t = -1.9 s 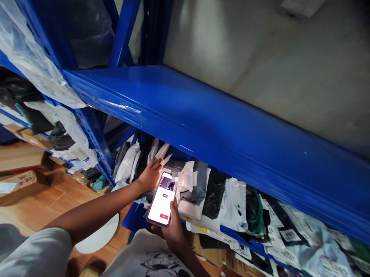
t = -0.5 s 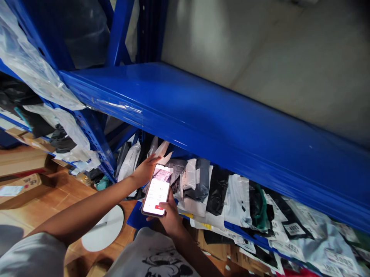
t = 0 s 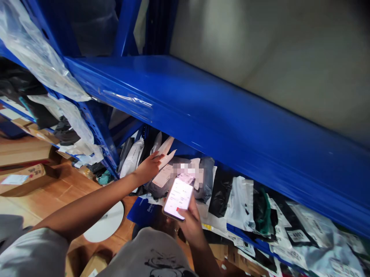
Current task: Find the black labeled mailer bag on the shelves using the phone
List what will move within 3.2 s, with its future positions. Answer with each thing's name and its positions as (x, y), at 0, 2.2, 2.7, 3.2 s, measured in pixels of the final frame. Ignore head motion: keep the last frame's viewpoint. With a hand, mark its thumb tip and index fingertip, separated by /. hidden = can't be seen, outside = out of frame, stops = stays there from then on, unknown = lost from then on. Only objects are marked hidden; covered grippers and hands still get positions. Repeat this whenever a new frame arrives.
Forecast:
smartphone with lit screen: (179, 197) (182, 196) (163, 195) (182, 185)
small pale labeled mailer bag: (166, 160) (168, 173) (170, 165) (169, 171)
left hand: (156, 169)/(157, 170) (163, 178)/(169, 173) (163, 176)/(167, 170) (159, 178)/(163, 175)
right hand: (177, 208)/(185, 185) (180, 200)/(182, 188) (159, 205)/(164, 192) (178, 190)/(183, 181)

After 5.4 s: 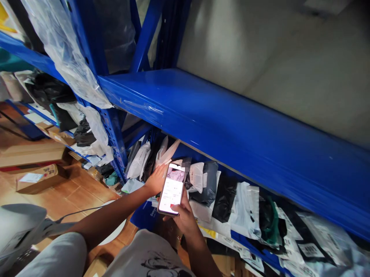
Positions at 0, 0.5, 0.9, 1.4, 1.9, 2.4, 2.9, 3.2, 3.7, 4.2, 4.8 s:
smartphone with lit screen: (172, 189) (196, 196) (192, 194) (190, 195) (187, 196) (181, 196) (163, 187) (159, 181) (158, 180) (159, 181) (167, 187)
small pale labeled mailer bag: (176, 163) (170, 171) (170, 171) (171, 170) (171, 170) (169, 159) stops
left hand: (169, 181)/(171, 169) (164, 187)/(169, 177) (164, 183)/(169, 176) (165, 175)/(169, 171) (169, 175)/(172, 172) (168, 162)/(166, 163) (162, 159)/(162, 160) (158, 158)/(163, 156) stops
right hand: (171, 206)/(177, 181) (191, 207)/(202, 187) (193, 207)/(198, 186) (189, 207)/(194, 186) (186, 207)/(193, 189) (181, 206)/(186, 188) (166, 193)/(168, 181) (161, 183)/(163, 176) (160, 182)/(163, 175) (160, 186)/(164, 175) (166, 205)/(171, 179)

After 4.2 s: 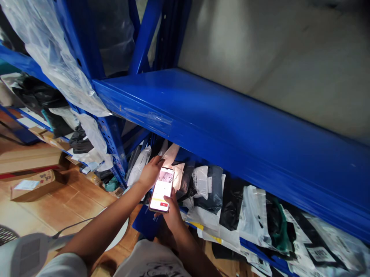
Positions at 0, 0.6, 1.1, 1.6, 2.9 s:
smartphone with lit screen: (162, 189) (172, 197) (173, 199) (187, 198) (184, 197)
large flat pale pink mailer bag: (170, 156) (168, 163) (168, 163) (167, 167) (167, 168)
right hand: (164, 196)/(168, 182) (172, 218)/(176, 187) (175, 219)/(177, 187) (186, 214)/(194, 189) (182, 214)/(192, 188)

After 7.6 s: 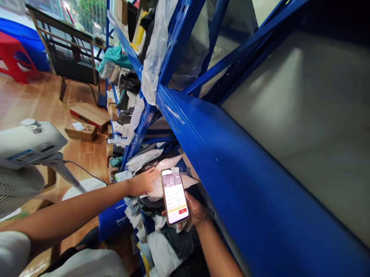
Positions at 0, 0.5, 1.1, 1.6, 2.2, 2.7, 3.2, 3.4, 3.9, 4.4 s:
smartphone with lit screen: (175, 195) (180, 201) (190, 211) (188, 216) (187, 216) (187, 212) (186, 214) (186, 215) (184, 216) (183, 226)
large flat pale pink mailer bag: (161, 185) (165, 179) (167, 183) (167, 183) (166, 184) (166, 183) (166, 184) (166, 183) (165, 185) (170, 184)
right hand: (183, 193)/(167, 193) (179, 217)/(180, 190) (186, 217)/(191, 203) (183, 220)/(192, 209) (182, 218)/(192, 209) (181, 214)/(193, 206) (181, 216)/(192, 208) (181, 217)/(191, 207) (178, 218)/(191, 209) (176, 237)/(191, 217)

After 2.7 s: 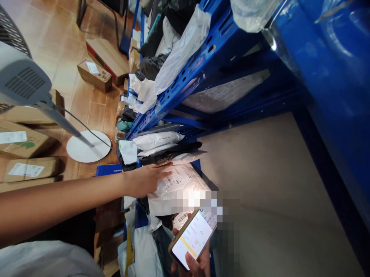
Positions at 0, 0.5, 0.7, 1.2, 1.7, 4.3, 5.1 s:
smartphone with lit screen: (194, 237) (193, 241) (193, 243) (191, 246) outside hidden (173, 192)
large flat pale pink mailer bag: (177, 187) (177, 189) (177, 189) (176, 190) (184, 196) (204, 205) (204, 205)
right hand: (190, 248)/(201, 224) (189, 253)/(199, 227) (189, 255)/(198, 226) (186, 259)/(199, 230) outside/(202, 257) unknown

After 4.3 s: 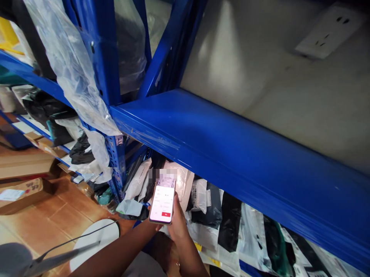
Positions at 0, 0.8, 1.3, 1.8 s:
smartphone with lit screen: hidden (168, 198) (191, 209) (195, 213)

